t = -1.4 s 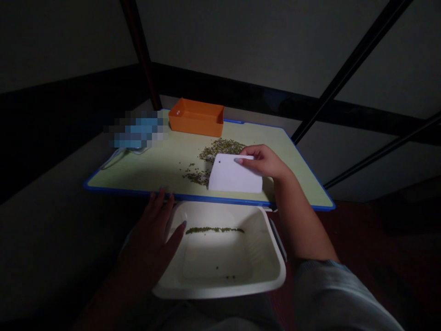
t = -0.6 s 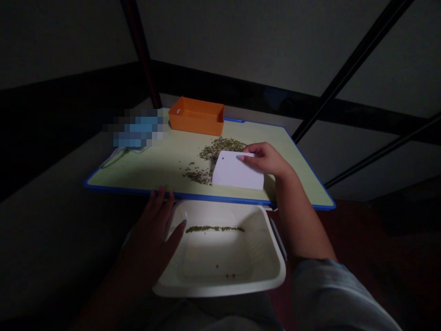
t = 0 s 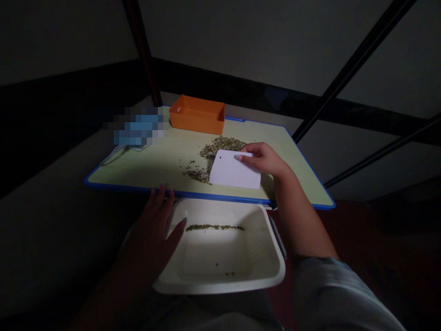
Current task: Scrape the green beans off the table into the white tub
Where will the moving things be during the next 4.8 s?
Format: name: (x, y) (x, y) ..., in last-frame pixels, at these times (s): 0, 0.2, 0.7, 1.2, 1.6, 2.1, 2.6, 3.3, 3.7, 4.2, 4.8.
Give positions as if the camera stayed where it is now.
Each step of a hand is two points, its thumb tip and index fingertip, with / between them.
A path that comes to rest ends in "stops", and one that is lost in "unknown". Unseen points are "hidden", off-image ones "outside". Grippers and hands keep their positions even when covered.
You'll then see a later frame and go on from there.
right hand: (235, 159)/(240, 162) (234, 160)/(238, 162) (232, 164)/(234, 167) (234, 163)/(238, 165) (241, 151)/(246, 155) (233, 158)/(237, 162) (234, 157)/(238, 161) (235, 156)/(241, 160) (234, 158)/(239, 161) (232, 163)/(238, 165) (234, 158)/(240, 161)

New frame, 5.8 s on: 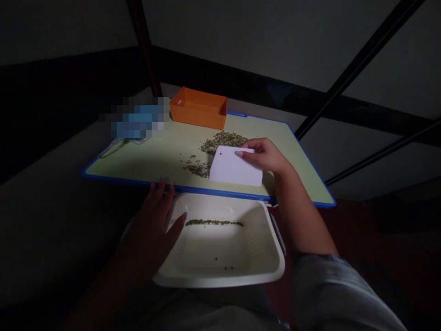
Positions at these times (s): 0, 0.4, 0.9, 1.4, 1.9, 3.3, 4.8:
white plastic scraper: (236, 166) (234, 167) (232, 164) (230, 164) (230, 165) (226, 170) (228, 161)
right hand: (236, 155)/(241, 158) (234, 157)/(240, 159) (235, 152)/(240, 156) (232, 153)/(238, 157) (232, 154)/(238, 158) (229, 160)/(231, 161) (231, 150)/(233, 153)

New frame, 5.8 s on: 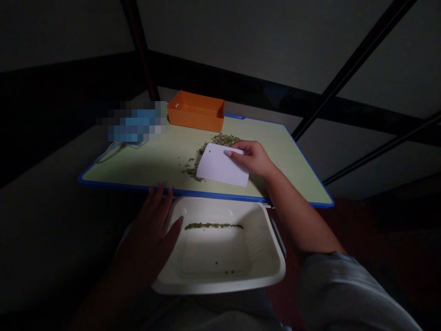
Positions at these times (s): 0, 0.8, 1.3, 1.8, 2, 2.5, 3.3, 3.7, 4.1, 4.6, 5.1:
white plastic scraper: (223, 165) (226, 166) (227, 169) (228, 167) (226, 167) (222, 166) (219, 167) (219, 163) (209, 164) (210, 165) (210, 169)
green beans: (192, 170) (194, 171) (194, 171) (195, 171) (193, 170) (192, 171) (191, 169) (190, 169) (180, 167) (183, 170) (184, 170)
right hand: (225, 153)/(228, 157) (228, 154)/(230, 157) (228, 156)/(232, 160) (230, 154)/(233, 158) (227, 154)/(231, 159) (224, 155)/(228, 159) (222, 157)/(220, 155) (224, 151)/(225, 152) (213, 153)/(215, 154) (211, 153)/(214, 154) (211, 159)/(212, 157)

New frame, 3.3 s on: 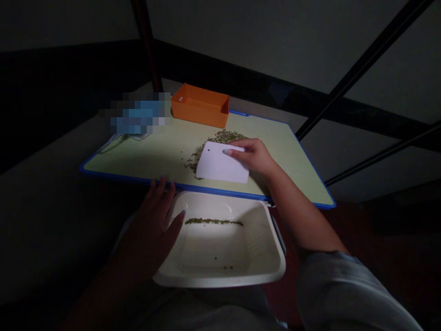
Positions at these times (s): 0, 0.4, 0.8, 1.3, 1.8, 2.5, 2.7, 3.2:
white plastic scraper: (223, 163) (223, 159) (212, 159) (214, 160) (213, 164) (216, 167) (220, 169) (230, 152)
green beans: (193, 164) (193, 164) (183, 161) (186, 164) (187, 164) (189, 164) (192, 163) (199, 165)
right hand: (226, 153)/(224, 151) (228, 147)/(229, 148) (217, 148)/(219, 149) (215, 148)/(217, 150) (215, 154)/(216, 153) (218, 157)/(218, 157) (223, 157)/(222, 155) (235, 140)/(235, 142)

